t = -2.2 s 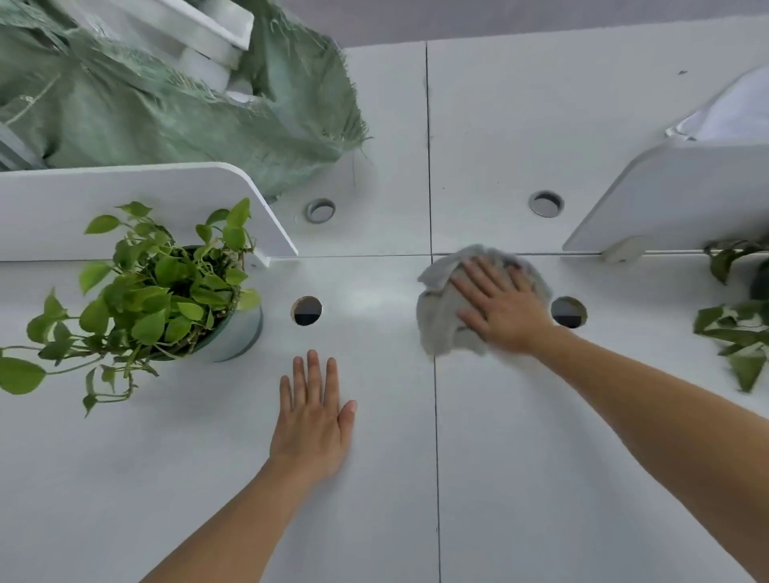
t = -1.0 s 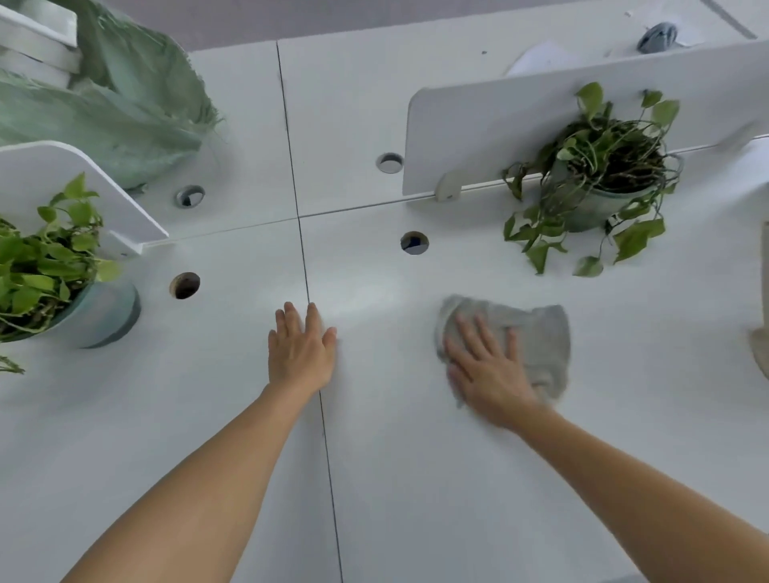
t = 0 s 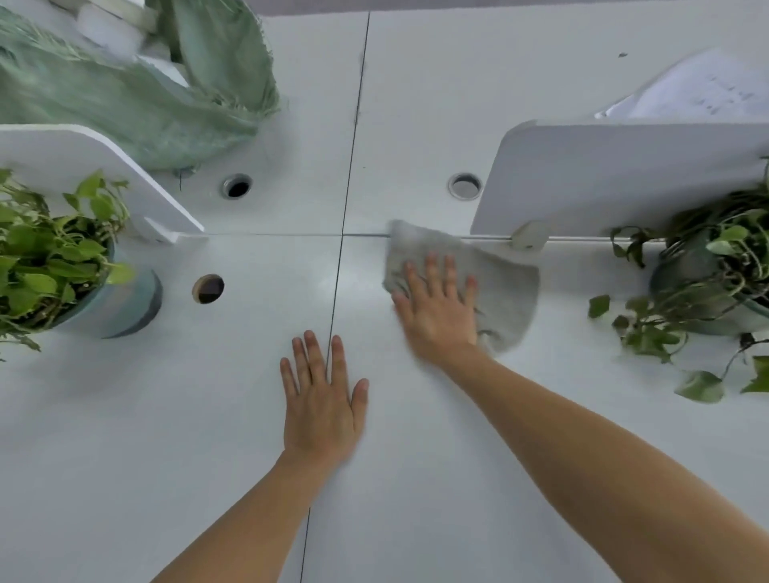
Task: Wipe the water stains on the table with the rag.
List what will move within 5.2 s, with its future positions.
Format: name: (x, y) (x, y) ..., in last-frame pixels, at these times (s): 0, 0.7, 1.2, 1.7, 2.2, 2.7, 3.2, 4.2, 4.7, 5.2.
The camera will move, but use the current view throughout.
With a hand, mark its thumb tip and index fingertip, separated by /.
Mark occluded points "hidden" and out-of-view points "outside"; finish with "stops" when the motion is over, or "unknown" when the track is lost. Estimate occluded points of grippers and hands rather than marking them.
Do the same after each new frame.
gray cloth rag: (463, 286) (504, 434) (516, 562) (428, 298) (402, 422) (673, 564) (691, 574) (691, 574) (731, 552) outside
sparse trailing potted plant: (723, 267) (723, 267) (723, 267) (723, 267) (723, 267) (723, 267) (753, 272) (488, 335) (489, 346) (489, 346)
left hand: (357, 375)/(327, 342) (353, 377)/(323, 337) (264, 490)/(242, 448) (277, 464)/(245, 437) (271, 457)/(236, 428) (434, 500)/(432, 497) (513, 504)/(476, 416) (468, 555)/(452, 451) (531, 489)/(561, 442) (573, 446)/(547, 404)
right hand: (400, 293)/(412, 261) (482, 495)/(471, 437) outside/(454, 543) (383, 312)/(398, 269) (372, 475)/(359, 426) outside/(660, 525) outside/(767, 326) (536, 389)/(526, 402) (708, 531)/(691, 471) outside

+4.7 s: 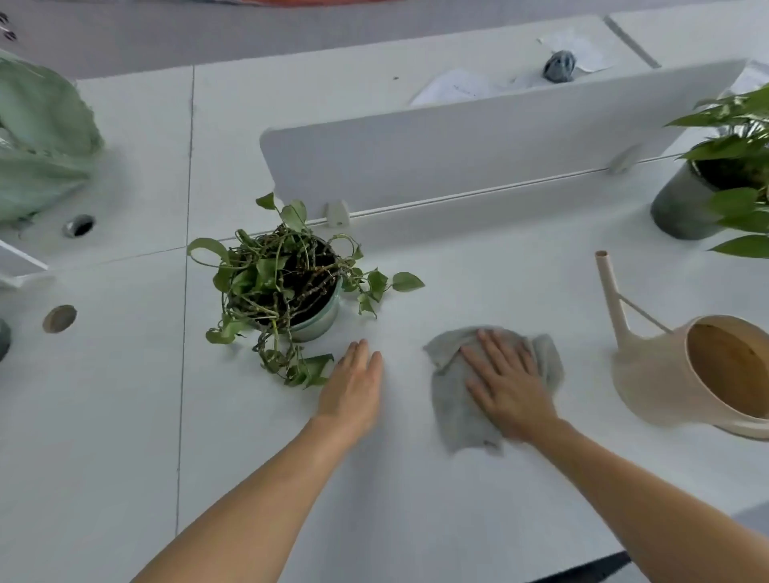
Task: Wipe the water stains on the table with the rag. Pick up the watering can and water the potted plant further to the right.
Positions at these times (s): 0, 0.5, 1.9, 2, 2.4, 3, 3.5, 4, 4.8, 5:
gray cloth rag: (488, 385) (517, 247) (500, 427) (565, 430) (416, 422) (406, 259) (503, 419) (609, 440) stops
beige watering can: (697, 375) (697, 375) (697, 375) (697, 375) (697, 375) (697, 375) (697, 375) (697, 375) (600, 363) (618, 360)
left hand: (355, 386)/(373, 349) (382, 349)/(371, 330) (378, 387)/(370, 367) (365, 423)/(364, 401) (340, 455)/(274, 398) (341, 480)/(267, 398) (360, 488)/(330, 440) (519, 524)/(540, 556) (698, 369)/(682, 377) (715, 341)/(713, 360)
right hand: (472, 376)/(468, 346) (503, 237)/(523, 221) (487, 439)/(484, 388) (544, 427)/(561, 385) (371, 432)/(374, 381) (370, 271)/(382, 235) (479, 426)/(485, 378) (650, 469)/(650, 490) outside/(756, 400) outside/(764, 393)

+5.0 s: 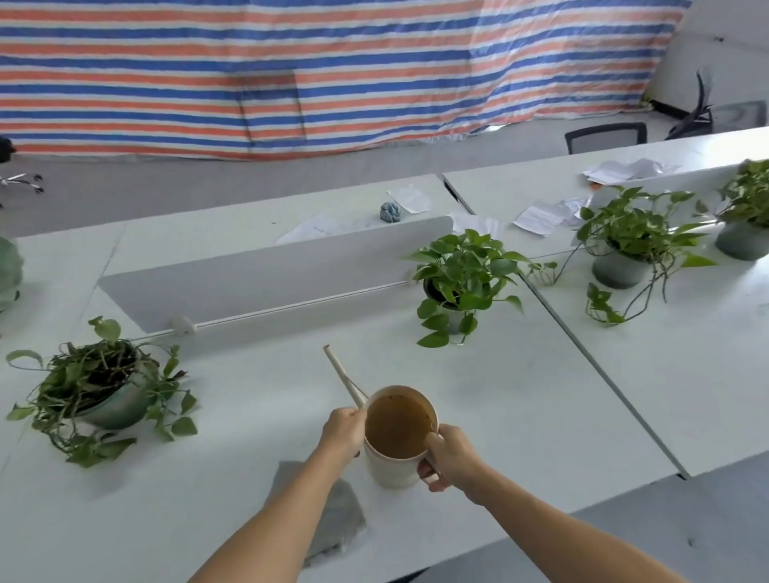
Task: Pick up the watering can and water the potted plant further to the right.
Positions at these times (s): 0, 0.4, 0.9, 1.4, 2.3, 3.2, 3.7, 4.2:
beige watering can: (399, 435) (471, 379) (559, 315) (585, 314) (590, 308) (588, 301) (592, 312) (592, 297)
left hand: (362, 408)/(372, 424) (430, 349)/(440, 366) (514, 287)/(525, 300) (544, 285)/(549, 294) (547, 279)/(553, 288) (546, 266)/(553, 281) (551, 278)/(554, 291) (554, 262)/(555, 274)
right hand: (432, 443)/(420, 450) (510, 386)/(493, 394) (603, 313)/(592, 327) (633, 305)/(624, 322) (637, 294)/(631, 313) (637, 288)/(629, 307) (640, 297)/(632, 317) (641, 282)/(635, 301)

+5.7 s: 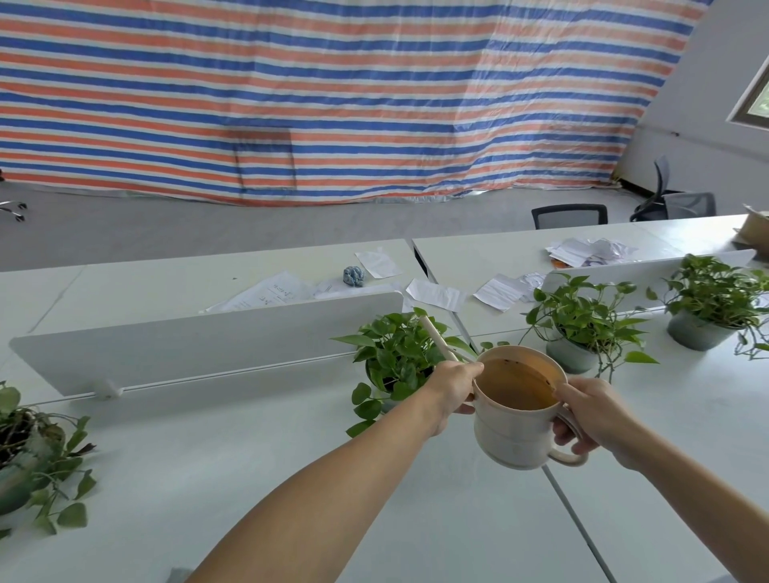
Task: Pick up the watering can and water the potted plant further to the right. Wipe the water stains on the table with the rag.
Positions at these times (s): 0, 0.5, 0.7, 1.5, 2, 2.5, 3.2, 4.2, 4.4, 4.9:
beige watering can: (517, 405) (515, 407) (515, 407) (538, 445) (635, 485) (655, 477) (650, 481) stops
bushy green potted plant: (398, 358) (398, 358) (398, 358) (398, 358) (398, 358) (398, 358) (398, 358) (375, 369) (318, 369) (245, 374)
left hand: (478, 363)/(482, 374) (477, 364)/(481, 375) (477, 365)/(481, 376) (514, 408)/(519, 411) (633, 462)/(630, 461) (661, 460)/(655, 454) (415, 471)/(423, 497) (229, 528)/(206, 488) stops
right hand: (562, 395)/(553, 413) (559, 396)/(554, 416) (561, 397)/(554, 416) (583, 455)/(568, 464) (694, 493)/(675, 491) (717, 480)/(698, 477) (491, 446)/(488, 445) (392, 399)/(394, 393) (343, 401)/(337, 397) (277, 399)/(272, 405)

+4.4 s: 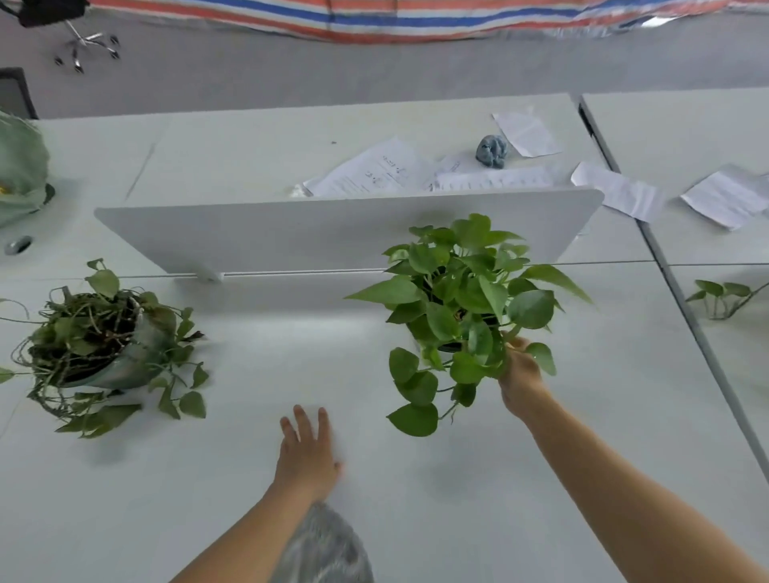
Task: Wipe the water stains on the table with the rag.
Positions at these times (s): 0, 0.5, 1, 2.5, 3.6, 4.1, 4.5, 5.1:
gray cloth rag: (322, 552) (322, 552) (309, 566) (576, 579) (587, 435) (626, 299) (592, 357) (602, 341)
bushy green potted plant: (463, 301) (361, 292) stops
left hand: (340, 454)/(314, 406) (338, 455)/(318, 403) (237, 506)/(228, 460) (433, 455)/(416, 421) (459, 430)/(420, 416) (435, 396)/(401, 386) stops
right hand: (489, 346)/(484, 341) (399, 328)/(391, 332) outside/(286, 558) (559, 581)/(575, 524) (574, 443)/(563, 396) (603, 291)/(606, 262) (579, 358)/(553, 334) (591, 334)/(573, 304)

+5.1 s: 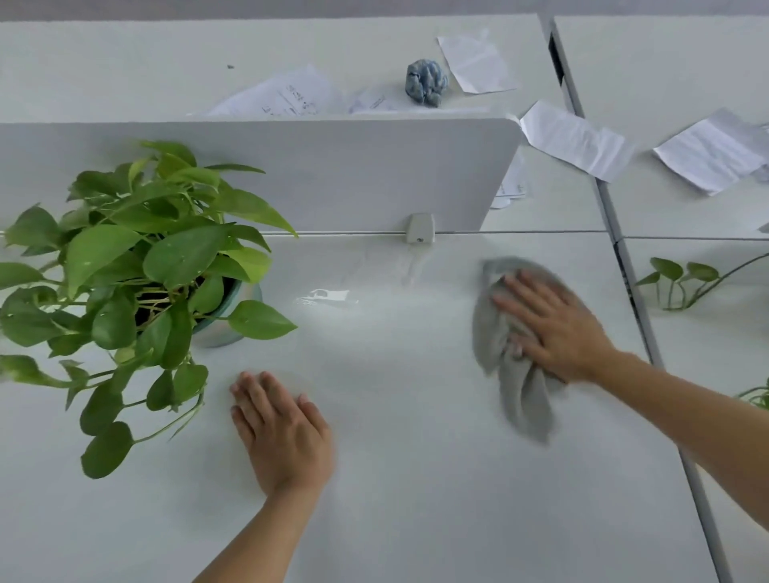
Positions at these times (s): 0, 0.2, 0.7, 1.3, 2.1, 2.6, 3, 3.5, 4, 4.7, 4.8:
gray cloth rag: (525, 337) (488, 294) (570, 307) (449, 450) (370, 268) (344, 274) (417, 304) (439, 360) (289, 532) stops
bushy green potted plant: (159, 270) (159, 270) (159, 270) (159, 270) (159, 270) (159, 270) (159, 270) (159, 270) (159, 270) (196, 284) (215, 301)
left hand: (296, 401)/(261, 387) (293, 402)/(259, 388) (296, 403)/(261, 386) (280, 423)/(268, 399) (177, 415)/(163, 381) (176, 415)/(164, 381) (173, 423)/(146, 377) (172, 413)/(144, 382) (136, 430)/(155, 430) (77, 328)/(108, 317) (84, 332)/(114, 320)
right hand: (508, 329)/(493, 288) (449, 285)/(465, 249) (536, 286)/(572, 263) (404, 431)/(453, 382) (325, 247)/(372, 231) (289, 271)/(317, 237) (392, 299)/(417, 261) (414, 359)/(438, 317) (257, 523)/(283, 461) (250, 326)/(241, 325) (279, 342)/(267, 339)

